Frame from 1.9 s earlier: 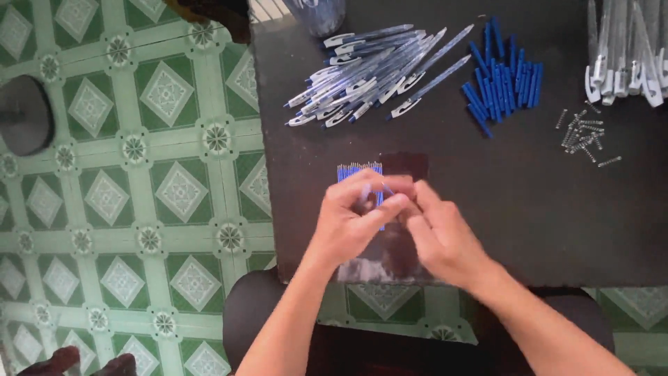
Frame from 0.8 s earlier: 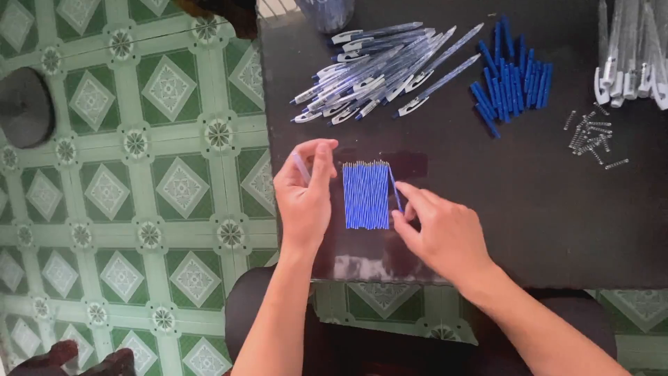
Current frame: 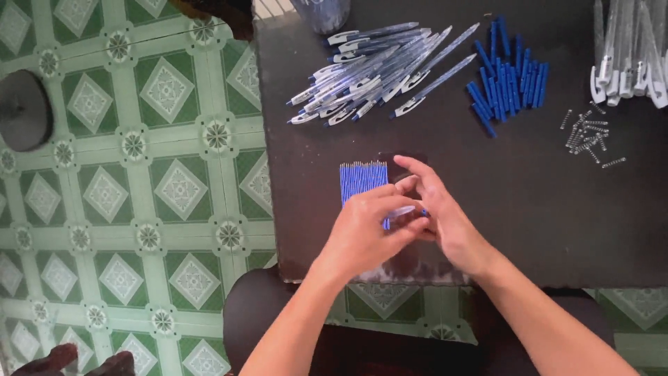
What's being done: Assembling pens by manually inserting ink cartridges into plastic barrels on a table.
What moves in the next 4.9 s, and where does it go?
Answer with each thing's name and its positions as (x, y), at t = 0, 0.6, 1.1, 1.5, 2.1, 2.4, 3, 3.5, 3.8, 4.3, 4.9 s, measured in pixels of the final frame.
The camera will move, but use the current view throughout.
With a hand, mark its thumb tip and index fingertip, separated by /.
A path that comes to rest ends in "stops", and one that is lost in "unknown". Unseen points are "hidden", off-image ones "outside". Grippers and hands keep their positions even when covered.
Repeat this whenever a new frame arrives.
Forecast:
clear pen barrel with white clip: (398, 213) (334, 174) (352, 185) (400, 144) hidden hidden hidden hidden hidden hidden hidden
clear pen barrel with white clip: hidden hidden hidden hidden (335, 99) (337, 102) (357, 169) (364, 170) (355, 165) (348, 165) (292, 153)
left hand: (422, 226)/(422, 212) (364, 161)/(363, 156) (336, 160)/(363, 171) (337, 151)/(361, 140) (337, 107)/(336, 98) (338, 107)/(337, 100) (350, 167)/(344, 155) (360, 161)/(350, 157) (351, 156)/(339, 154) (345, 154)/(333, 154) (279, 144)/(275, 140)
right hand: (431, 190)/(400, 161) (510, 119)/(508, 119) (392, 197)/(387, 189) (436, 177)/(427, 175) outside outside (401, 194)/(394, 217) (401, 200)/(413, 231) (399, 189)/(405, 207) (400, 193)/(386, 193) (406, 194)/(388, 189)

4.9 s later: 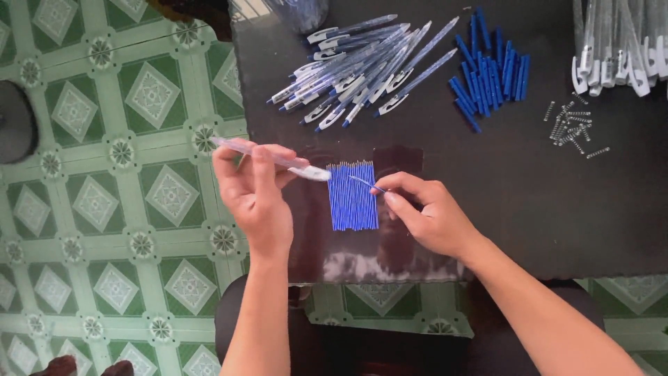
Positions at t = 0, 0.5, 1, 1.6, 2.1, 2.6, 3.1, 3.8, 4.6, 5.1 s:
clear pen barrel with white clip: (271, 158) (313, 166) (349, 182) (287, 166) (319, 172) (305, 163) (274, 161) (276, 162) (382, 196) (318, 170)
thin blue ink cartridge: (373, 186) (375, 186) (409, 183) (599, 107) (375, 192) (393, 171) (380, 181) (376, 193) stops
small metal spring: (356, 179) (361, 174) (381, 188) hidden hidden hidden hidden hidden hidden hidden
left hand: (256, 149)/(253, 146) (350, 166)/(354, 161) (385, 197)/(381, 195) (299, 144)/(320, 164) (363, 177)/(360, 181) (347, 164)/(341, 161) (306, 144)/(311, 155) (307, 145)/(314, 157) (399, 213)/(391, 207) (353, 162)/(347, 147)
right hand: (391, 194)/(373, 189) (391, 194)/(377, 198) (391, 213)/(385, 181) (557, 128)/(577, 109) (390, 198)/(372, 198) (405, 198)/(399, 189) (392, 204)/(388, 177) (387, 214)/(382, 185) (419, 188)/(393, 149) (499, 117)/(497, 115)

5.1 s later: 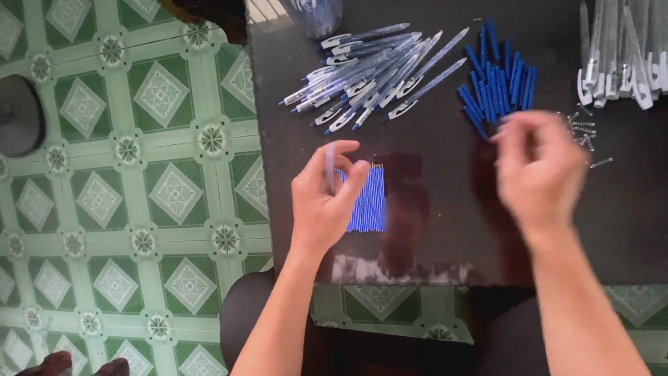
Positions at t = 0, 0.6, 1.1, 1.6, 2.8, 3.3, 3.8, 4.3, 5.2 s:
clear pen barrel with white clip: (330, 170) (339, 173) (519, 82) hidden hidden hidden hidden hidden hidden
clear pen barrel with white clip: (396, 81) (396, 81) (396, 81) (396, 81) (377, 103) (351, 168) (349, 169) (344, 169) (337, 164)
blue plastic plunger: (500, 127) (507, 113) hidden hidden hidden hidden hidden hidden hidden
left hand: (365, 164)/(359, 149) (336, 165)/(350, 167) (360, 165)/(343, 125) (346, 153)/(348, 141) (358, 133)/(360, 123) (349, 167)/(358, 156) (323, 149)/(333, 147) (321, 147)/(324, 151) (309, 147)/(312, 146)
right hand: (507, 125)/(505, 123) (515, 113)/(513, 118) (528, 126)/(534, 130) outside (473, 150)/(461, 155) (384, 205)/(378, 213) (390, 197)/(383, 211) (385, 205)/(384, 203) (394, 200)/(384, 204)

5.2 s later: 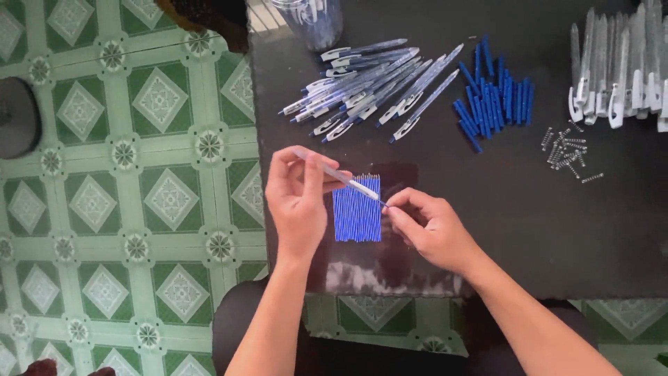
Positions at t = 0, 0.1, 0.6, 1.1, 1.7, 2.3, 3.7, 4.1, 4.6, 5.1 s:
clear pen barrel with white clip: (338, 174) (334, 173) (296, 168) (339, 189) (357, 195) (347, 192) (360, 196) (288, 188) (287, 189) (326, 209)
thin blue ink cartridge: (383, 204) (384, 202) (382, 201) (392, 197) (422, 206) hidden (399, 222) (389, 206) (382, 205) (382, 206)
small metal spring: hidden hidden (366, 193) (380, 187) (391, 198) hidden hidden hidden hidden hidden
left hand: (310, 156)/(313, 155) (306, 155)/(308, 153) (256, 150)/(265, 144) (381, 190)/(381, 181) (393, 207)/(389, 208) (381, 192)/(372, 215) (390, 208)/(391, 208) (291, 152)/(313, 158) (293, 150)/(312, 162) (312, 161)/(347, 166)
right hand: (394, 211)/(383, 214) (395, 209)/(383, 211) (402, 214)/(388, 212) (409, 207)/(392, 200) (396, 227)/(392, 201) (448, 191)/(447, 172) (397, 217)/(391, 216) (387, 204)/(395, 206) (384, 212)/(386, 193) (394, 205)/(385, 195)

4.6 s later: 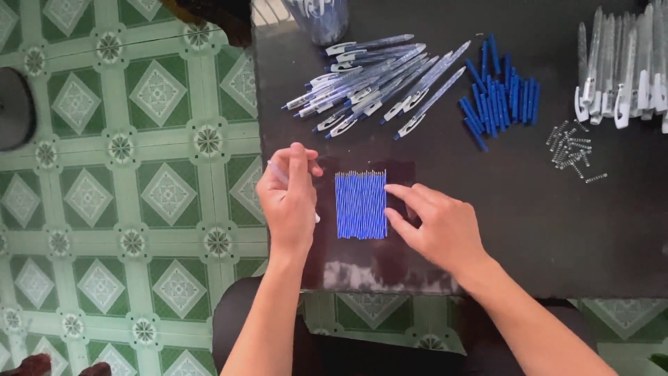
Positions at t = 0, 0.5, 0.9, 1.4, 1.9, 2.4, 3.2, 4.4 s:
clear pen barrel with white clip: (290, 186) (330, 206) (388, 225) (334, 203) (345, 201) (412, 148) hidden hidden
clear pen with white clip: (373, 100) (373, 100) (373, 100) (373, 100) (373, 100) (373, 100) (373, 100) (352, 141)
left hand: (296, 146)/(315, 159) (316, 158)/(351, 163) (412, 233)/(418, 224) (372, 183)/(375, 171) (343, 190)/(363, 183) (332, 171)/(352, 137) (313, 148)/(316, 144) (356, 175)/(357, 162)
right hand: (387, 210)/(388, 191) (397, 203)/(387, 193) (480, 203)/(400, 167) (479, 148)/(473, 137) (498, 134)/(494, 134) (437, 185)/(425, 183) unknown

